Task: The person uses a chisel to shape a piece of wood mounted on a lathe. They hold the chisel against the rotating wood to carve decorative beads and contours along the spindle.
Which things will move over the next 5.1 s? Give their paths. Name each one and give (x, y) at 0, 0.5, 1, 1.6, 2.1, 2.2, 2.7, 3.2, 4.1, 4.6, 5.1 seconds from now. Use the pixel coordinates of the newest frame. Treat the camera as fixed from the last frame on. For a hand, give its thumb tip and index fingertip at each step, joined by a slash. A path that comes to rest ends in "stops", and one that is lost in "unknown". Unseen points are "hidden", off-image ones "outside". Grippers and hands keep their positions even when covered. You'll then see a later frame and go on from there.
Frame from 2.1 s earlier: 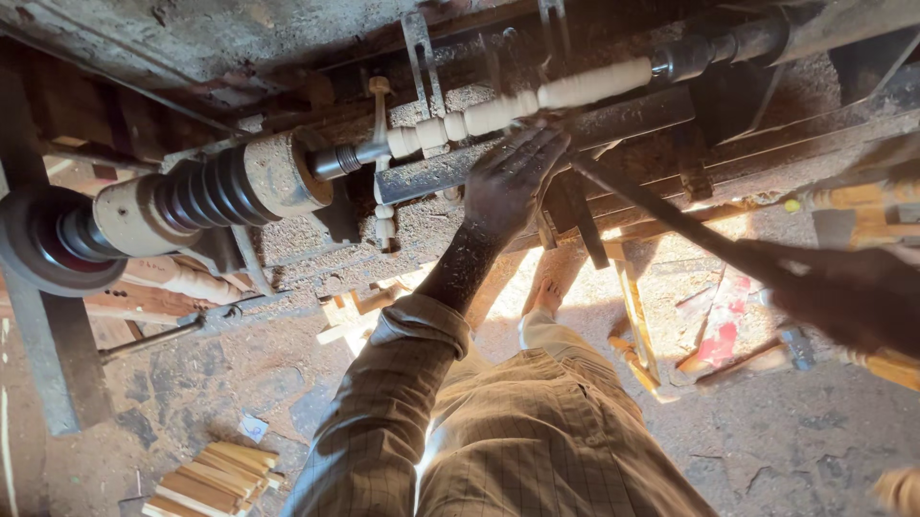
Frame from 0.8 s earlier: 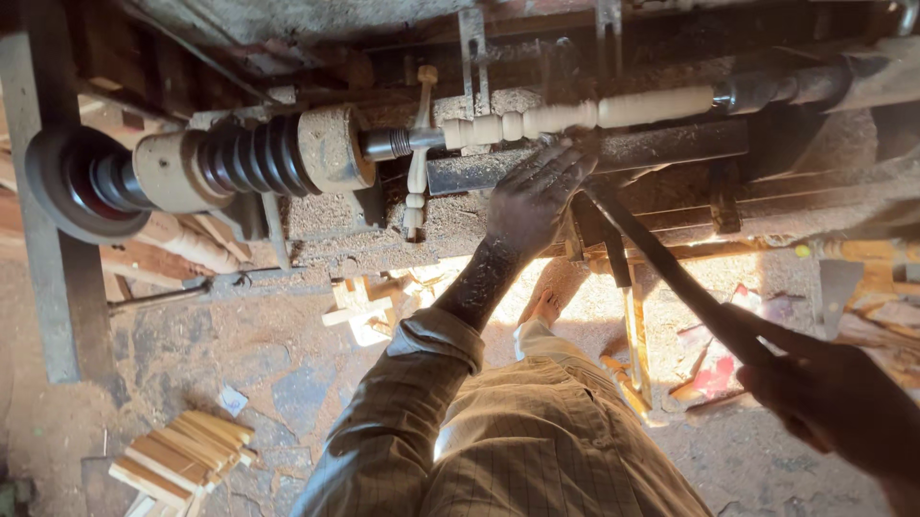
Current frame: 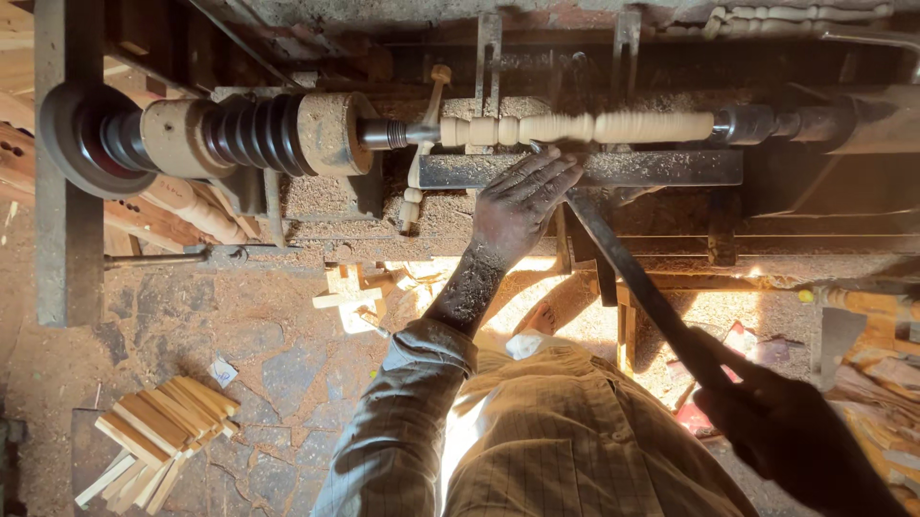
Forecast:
long metal turning chisel: (637, 280) (646, 270) (655, 292) (645, 295) (616, 317) (598, 321) (549, 328) (675, 283) (619, 311) (680, 266) (650, 289)
left hand: (565, 189)/(579, 169) (559, 183)/(570, 160) (573, 192)/(595, 167) (572, 192)/(581, 175) (552, 192)/(586, 177) (553, 190)/(589, 174) (546, 191)/(591, 184) (592, 201)/(596, 176) (590, 203)/(605, 179) (604, 190)/(603, 166) (585, 192)/(595, 172)
right hand: (709, 385)/(708, 351) (722, 365)/(720, 330) (718, 390)/(720, 353) (684, 406)/(690, 355) (645, 451)/(670, 404) (597, 456)/(639, 411) (490, 443)/(564, 392) (720, 408)/(724, 347) (630, 458)/(660, 403) (760, 380)/(750, 333) (711, 420)/(713, 372)

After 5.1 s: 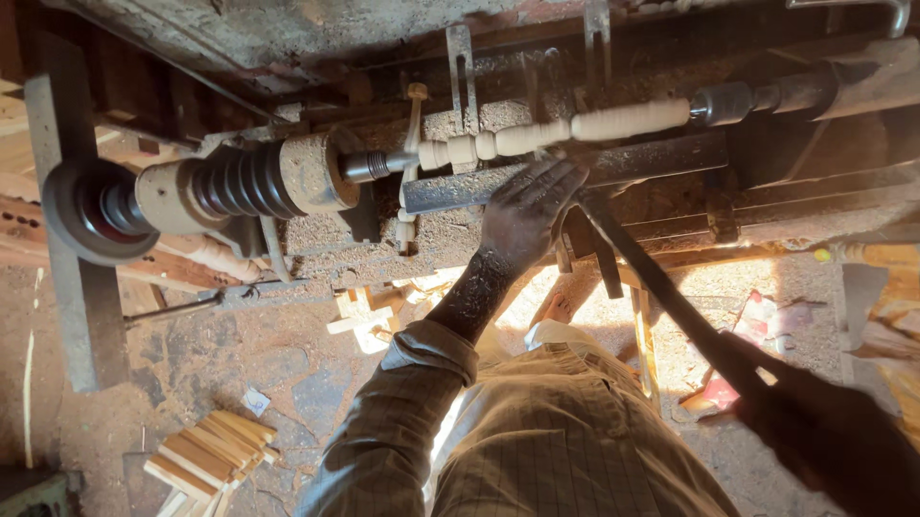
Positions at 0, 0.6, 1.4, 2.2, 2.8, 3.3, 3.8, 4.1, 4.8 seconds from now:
long metal turning chisel: (654, 280) (643, 295) (620, 298) (619, 306) (604, 317) (607, 313) (625, 308) (608, 312) (640, 296)
left hand: (577, 192)/(584, 171) (581, 195)/(587, 179) (556, 196)/(573, 184) (577, 201)/(595, 185) (572, 203)/(596, 186) (574, 203)/(597, 184) (578, 203)/(598, 180) (573, 204)/(597, 184) (579, 199)/(597, 179)
right hand: (731, 402)/(729, 353) (714, 429)/(722, 381) (669, 436)/(684, 370) (654, 455)/(675, 404) (614, 452)/(636, 390) (620, 445)/(644, 391) (656, 435)/(670, 379) (623, 439)/(653, 393) (698, 423)/(700, 373)

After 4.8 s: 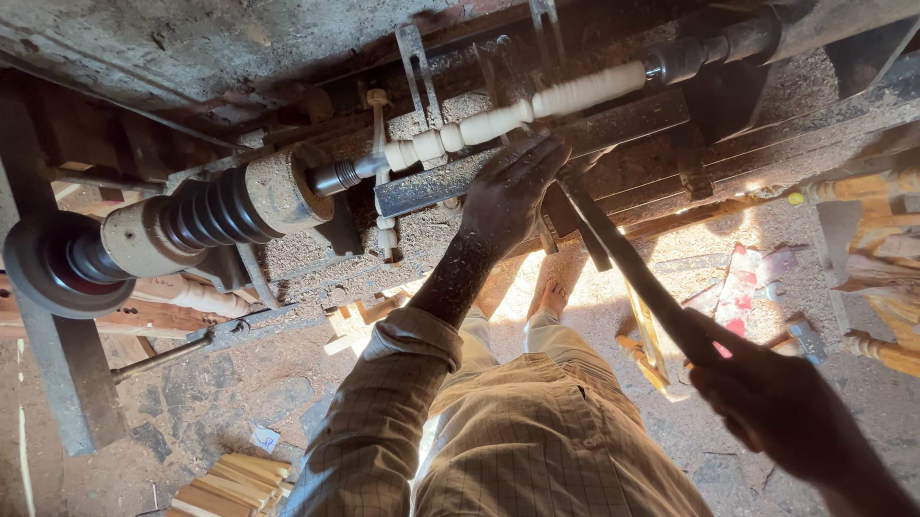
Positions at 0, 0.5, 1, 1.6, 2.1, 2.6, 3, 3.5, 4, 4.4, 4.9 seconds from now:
long metal turning chisel: (627, 261) (635, 258) (597, 273) (669, 231) (675, 235) (659, 234) (691, 225) (694, 231) (696, 243) (651, 259) (654, 266)
left hand: (553, 176)/(566, 153) (560, 181)/(563, 147) (551, 173)/(569, 150) (569, 171)/(567, 141) (585, 170)/(587, 138) (583, 170)/(587, 140) (602, 169)/(595, 136) (602, 170)/(597, 131) (616, 159)/(620, 152) (623, 172)/(647, 138) (633, 168)/(656, 138)
right hand: (703, 375)/(697, 328) (720, 370)/(710, 324) (639, 419)/(653, 358) (770, 324)/(754, 275) (760, 340)/(756, 282) (742, 343)/(739, 295) (780, 316)/(768, 266) (780, 321)/(772, 273) (771, 352)/(776, 305) (662, 387)/(694, 346) (651, 389)/(687, 351)

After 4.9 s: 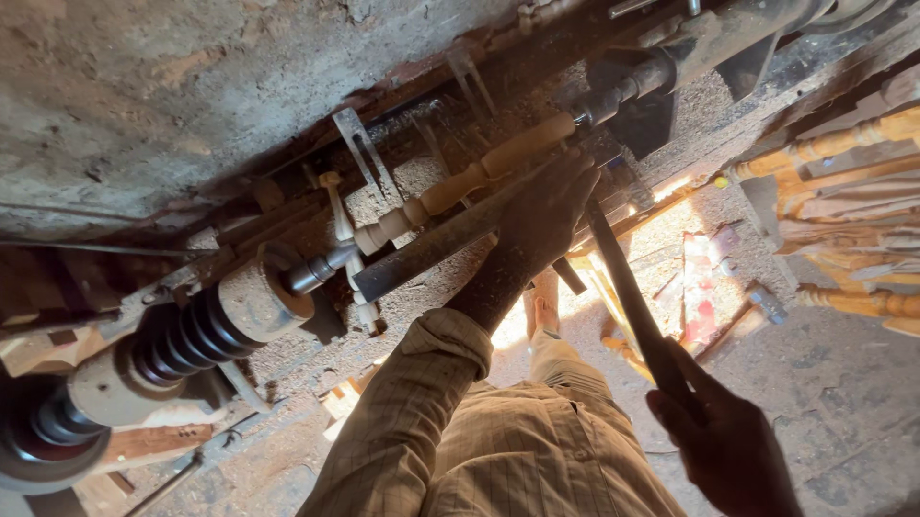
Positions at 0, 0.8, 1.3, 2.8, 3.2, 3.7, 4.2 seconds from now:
long metal turning chisel: (624, 283) (688, 192) (635, 264) (642, 265) (673, 243) (630, 267) (655, 247)
left hand: (582, 198)/(595, 169) (586, 181)/(575, 160) (567, 195)/(583, 170) (577, 188)/(596, 169) (595, 192)/(592, 166) (563, 192)/(591, 162) (581, 188)/(589, 163)
right hand: (654, 398)/(674, 353) (778, 260)/(751, 230) (719, 370)/(710, 328) (713, 384)/(712, 337) (758, 312)/(743, 282) (681, 375)/(687, 322) (736, 344)/(728, 307)

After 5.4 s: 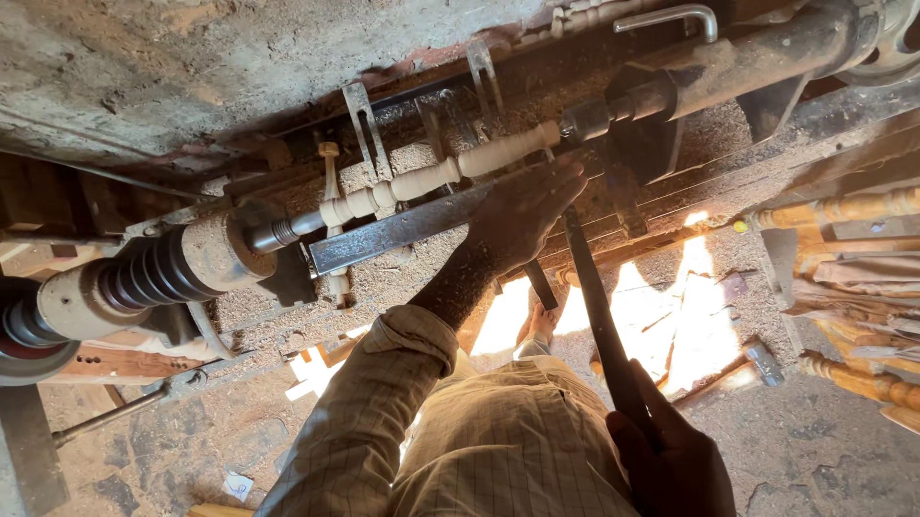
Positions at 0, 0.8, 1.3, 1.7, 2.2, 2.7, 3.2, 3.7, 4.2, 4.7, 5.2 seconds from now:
long metal turning chisel: (594, 292) (672, 257) (605, 289) (597, 290) (619, 285) (679, 225) (583, 292) (612, 286) (618, 285) (562, 314) (566, 305)
left hand: (554, 197)/(579, 175) (581, 198)/(577, 175) (565, 207)/(581, 176) (560, 200)/(584, 175) (570, 201)/(580, 172) (575, 193)/(562, 173) (533, 207)/(554, 185) (536, 198)/(545, 189) (526, 201)/(542, 185) (516, 219)/(541, 190) (529, 206)/(551, 185)
right hand: (610, 415)/(637, 362) (757, 334)/(744, 300) (637, 401)/(653, 361) (615, 410)/(640, 365) (668, 394)/(672, 357) (774, 271)/(759, 239) (631, 416)/(643, 366) (684, 397)/(688, 345) (695, 402)/(674, 339) (578, 445)/(611, 390) (571, 432)/(604, 383)

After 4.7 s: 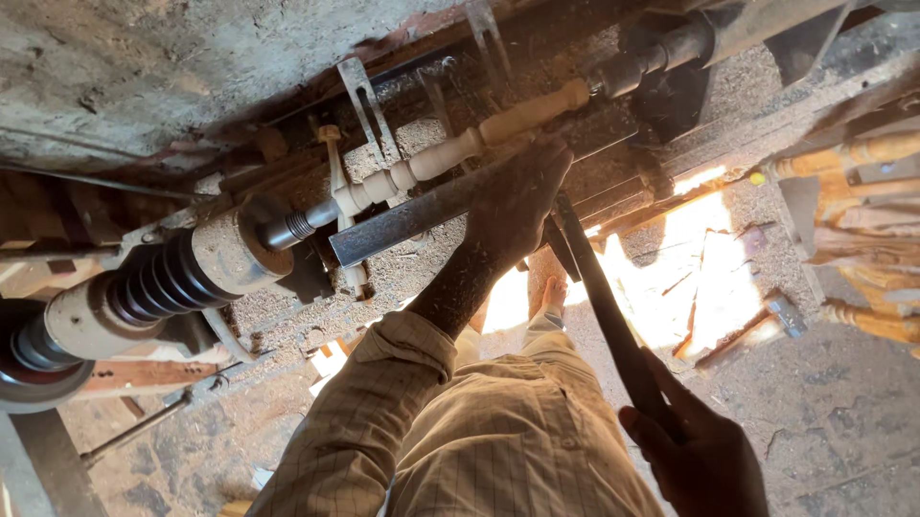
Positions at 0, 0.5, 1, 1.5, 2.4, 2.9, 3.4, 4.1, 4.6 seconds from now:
long metal turning chisel: (597, 284) (601, 275) (689, 220) (664, 248) (659, 262) (712, 193) (685, 231) (599, 272) (648, 265)
left hand: (538, 189)/(565, 155) (553, 174)/(577, 149) (568, 161)/(567, 143) (573, 168)/(585, 145) (574, 180)/(591, 158) (569, 164)/(583, 130) (571, 176)/(580, 148) (583, 172)/(598, 142) (593, 177)/(603, 151)
right hand: (625, 417)/(652, 358) (617, 405)/(645, 352) (789, 293)/(775, 246) (749, 358)/(753, 309) (719, 379)/(731, 321) (805, 257)/(779, 216) (775, 320)/(763, 274) (602, 410)/(641, 360) (689, 415)/(717, 346)

